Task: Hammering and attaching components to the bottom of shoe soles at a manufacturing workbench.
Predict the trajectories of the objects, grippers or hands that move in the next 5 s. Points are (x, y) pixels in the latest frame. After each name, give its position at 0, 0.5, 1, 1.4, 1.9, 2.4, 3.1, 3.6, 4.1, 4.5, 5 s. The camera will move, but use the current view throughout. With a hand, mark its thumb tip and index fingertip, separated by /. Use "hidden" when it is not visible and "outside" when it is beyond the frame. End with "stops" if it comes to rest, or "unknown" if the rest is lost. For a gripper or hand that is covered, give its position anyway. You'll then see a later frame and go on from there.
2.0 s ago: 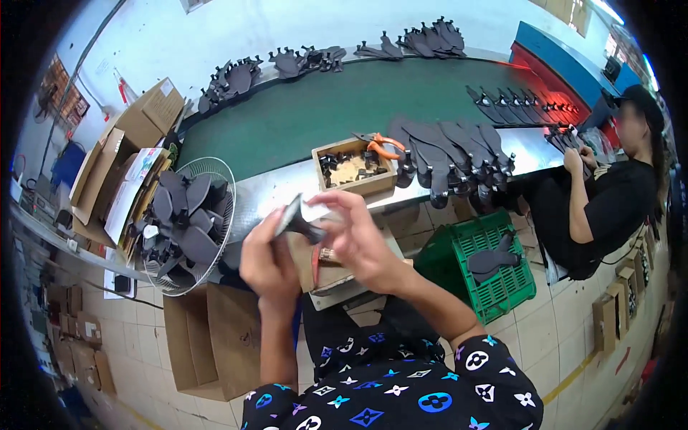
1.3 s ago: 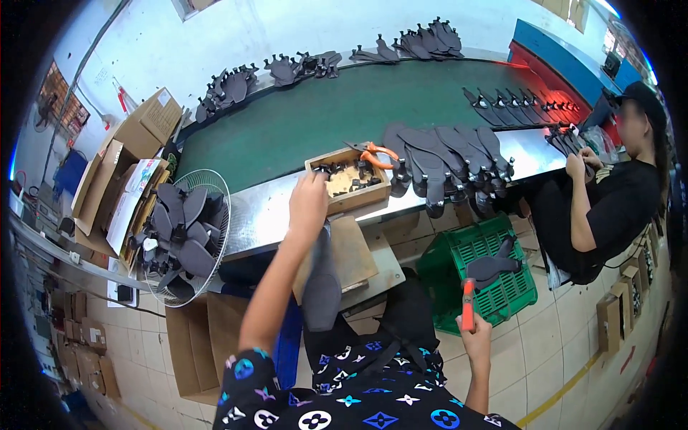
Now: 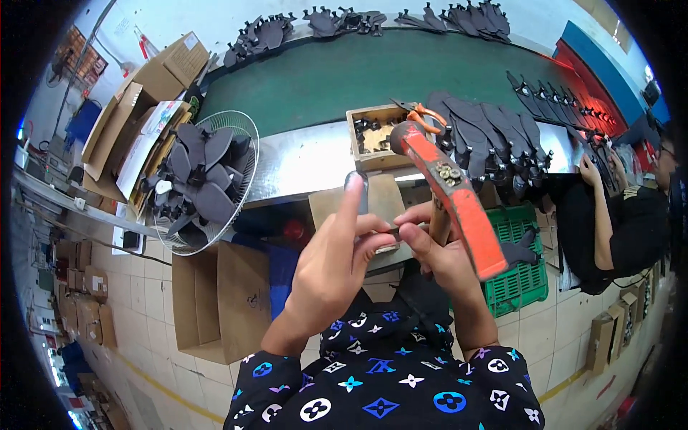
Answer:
red-headed hammer with wooden handle: (445, 193) (424, 189) (383, 157) (358, 176) (354, 188) (386, 184) (374, 206) (407, 190) (368, 236) stops
black heeled shoe sole: (360, 210) (360, 210) (355, 245) (365, 256) (363, 259) (365, 253) (366, 256) (361, 265) (349, 334) (358, 340) (416, 296)
small black heel tip: (393, 230) (389, 228) (363, 188) (362, 190) (360, 193) (359, 195) hidden hidden (375, 297) (389, 306) hidden
left hand: (381, 236)/(355, 176) (373, 228)/(352, 186) (362, 195)/(355, 184) (358, 205)/(350, 196) (360, 205)/(351, 192) (361, 205)/(361, 193) (365, 226)/(331, 175) (358, 231)/(363, 213) (381, 322)/(383, 321) (391, 326)/(398, 308) (402, 300)/(413, 277)
right hand: (398, 233)/(399, 221) (396, 229)/(396, 225) (370, 183)/(373, 182) (362, 193)/(370, 188) (364, 198)/(362, 187) (389, 210)/(390, 194) (382, 232)/(386, 220) (400, 217)/(401, 197) (391, 291)/(370, 286) (384, 322)/(368, 303) (439, 242)/(433, 225)

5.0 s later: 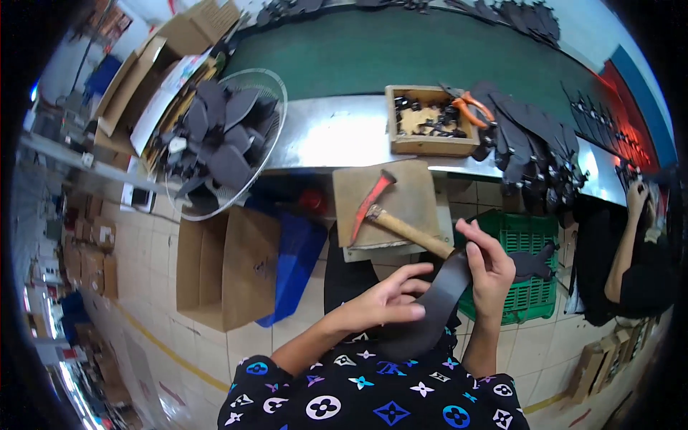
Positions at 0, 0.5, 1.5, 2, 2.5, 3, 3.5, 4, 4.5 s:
red-headed hammer with wooden handle: (391, 223) (391, 223) (433, 230) (493, 296) (494, 248) (502, 245) (529, 202) (501, 181) (408, 147)
black heeled shoe sole: (439, 303) (556, 136) hidden hidden hidden hidden hidden hidden hidden
black heeled shoe sole: hidden (244, 128) (359, 223) (404, 230) (404, 230) (404, 230) (404, 230) (404, 230) (403, 235)
small black heel tip: hidden hidden hidden hidden hidden hidden (443, 143) (444, 192) (392, 171)
left hand: (420, 301)/(435, 276) (223, 133)/(208, 118) (329, 174)/(338, 177) (407, 101)/(404, 97) (404, 107)/(401, 105) (420, 106)/(412, 107) (442, 149)/(443, 142) (417, 205)/(407, 182) (391, 180)/(388, 167)
right hand: (469, 245)/(467, 226) (569, 168)/(572, 164) (435, 257)/(450, 247) (477, 301)/(471, 310) (479, 253)/(473, 261) (482, 244)/(476, 243) (496, 200)/(491, 182) (452, 201)/(450, 191) (403, 165)/(405, 159)

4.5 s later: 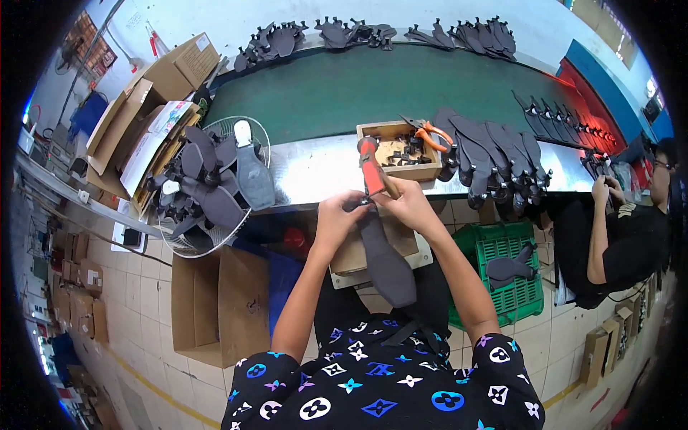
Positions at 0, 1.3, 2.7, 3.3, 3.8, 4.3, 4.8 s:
red-headed hammer with wooden handle: (377, 176) (404, 177) (425, 190) (386, 235) stops
black heeled shoe sole: (383, 256) (386, 257) (385, 263) (395, 333) (402, 357) (448, 328) (517, 253)
small black heel tip: (365, 200) (368, 201) (370, 207) (391, 280) (412, 306) hidden hidden
left hand: (366, 208)/(362, 197) (367, 211)/(368, 198) (368, 218)/(367, 208) (391, 299)/(396, 301) (405, 333)/(415, 316) (422, 300)/(433, 278) (424, 274)/(431, 259)
right hand: (375, 193)/(376, 188) (400, 210)/(400, 195) (416, 222)/(417, 205) (400, 280)/(381, 274) (424, 308)/(392, 307) (480, 280)/(471, 267) (540, 228)/(548, 226)

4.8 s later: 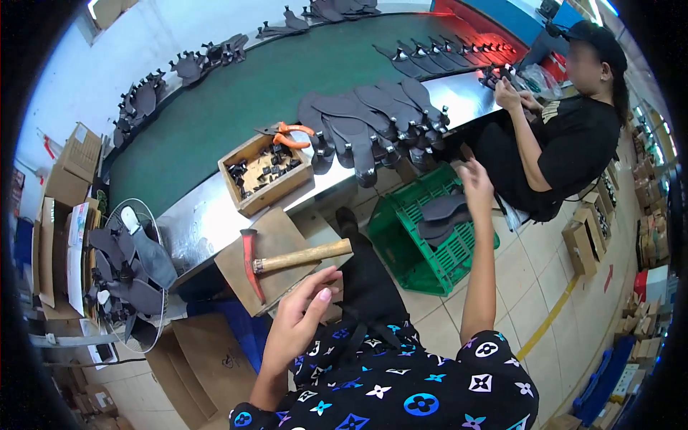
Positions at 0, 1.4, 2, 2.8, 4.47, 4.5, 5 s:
red-headed hammer with wooden handle: (285, 260) (365, 253) (414, 221) (318, 187) (263, 244) (263, 241) (272, 218)
black heeled shoe sole: hidden (248, 304) (269, 302) (269, 302) (303, 285) (302, 285) (297, 285)
left hand: (326, 291)/(333, 269) (220, 268)/(220, 256) (268, 166)/(268, 164) (264, 259)/(259, 249) (265, 247)/(264, 235) (264, 247)/(264, 237) (274, 259)/(220, 223)
right hand: (461, 169)/(470, 162) (381, 265)/(380, 252) (396, 239)/(392, 232) (272, 253)/(269, 236) (302, 268)/(288, 243) (302, 267)/(288, 241) (307, 261)/(293, 245)

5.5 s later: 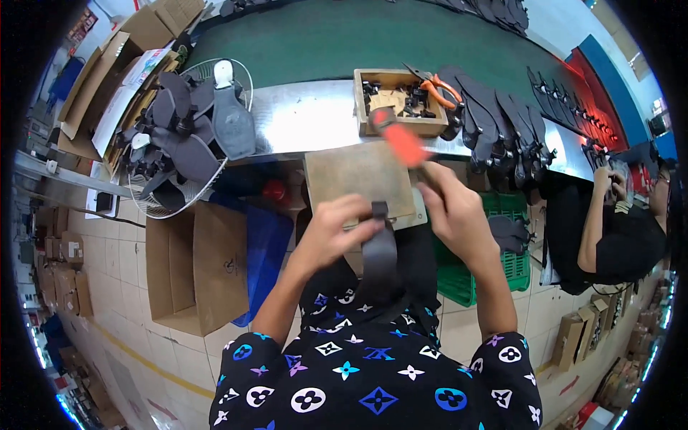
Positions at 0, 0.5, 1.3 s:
red-headed hammer with wooden handle: (411, 154) (364, 194) (364, 194)
black heeled shoe sole: (378, 258) (391, 332) (412, 351)
small black heel tip: (380, 207) (404, 272) (434, 297)
left hand: (375, 224)/(373, 215) (400, 299)/(394, 302) (422, 319)/(422, 300)
right hand: (422, 189)/(427, 164) (415, 289)/(389, 261) (421, 313)/(395, 278)

